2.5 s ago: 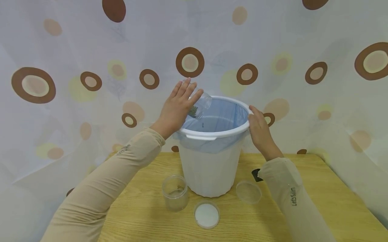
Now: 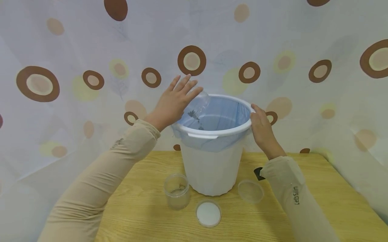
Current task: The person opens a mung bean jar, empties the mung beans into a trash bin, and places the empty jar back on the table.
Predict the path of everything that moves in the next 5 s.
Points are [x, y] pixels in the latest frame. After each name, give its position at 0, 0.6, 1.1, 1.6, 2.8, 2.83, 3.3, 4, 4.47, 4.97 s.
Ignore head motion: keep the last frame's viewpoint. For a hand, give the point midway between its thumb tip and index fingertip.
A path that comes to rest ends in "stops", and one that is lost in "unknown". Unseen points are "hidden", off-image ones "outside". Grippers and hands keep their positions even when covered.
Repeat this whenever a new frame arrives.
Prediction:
large clear plastic jar: [193, 101] [194, 86] [195, 96] [193, 98] [191, 100] [191, 100] [191, 98] [187, 94] [183, 92] [179, 92]
left hand: [196, 96] [196, 92] [197, 91] [196, 95] [196, 100] [196, 100] [194, 99] [189, 97] [187, 97] [184, 97]

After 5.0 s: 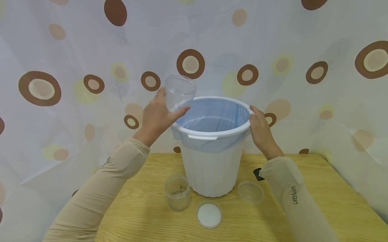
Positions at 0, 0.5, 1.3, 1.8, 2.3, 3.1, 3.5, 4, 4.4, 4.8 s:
large clear plastic jar: [179, 95] [174, 97] [170, 98] [168, 104] [166, 112] [168, 125] [168, 131] [172, 145] [180, 158] [195, 175]
left hand: [183, 99] [179, 102] [175, 103] [175, 111] [173, 118] [173, 128] [173, 135] [175, 147] [185, 159] [198, 175]

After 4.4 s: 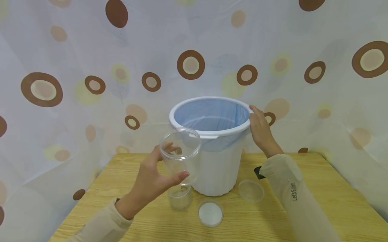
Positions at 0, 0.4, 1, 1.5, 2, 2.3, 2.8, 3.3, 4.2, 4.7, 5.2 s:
large clear plastic jar: [182, 157] [197, 174] [210, 184] [220, 191] [229, 194] [234, 193] [242, 197] [245, 204] [245, 205] [244, 203] [242, 201]
left hand: [187, 158] [200, 173] [211, 185] [222, 192] [230, 195] [234, 195] [241, 199] [244, 206] [244, 205] [244, 202] [242, 198]

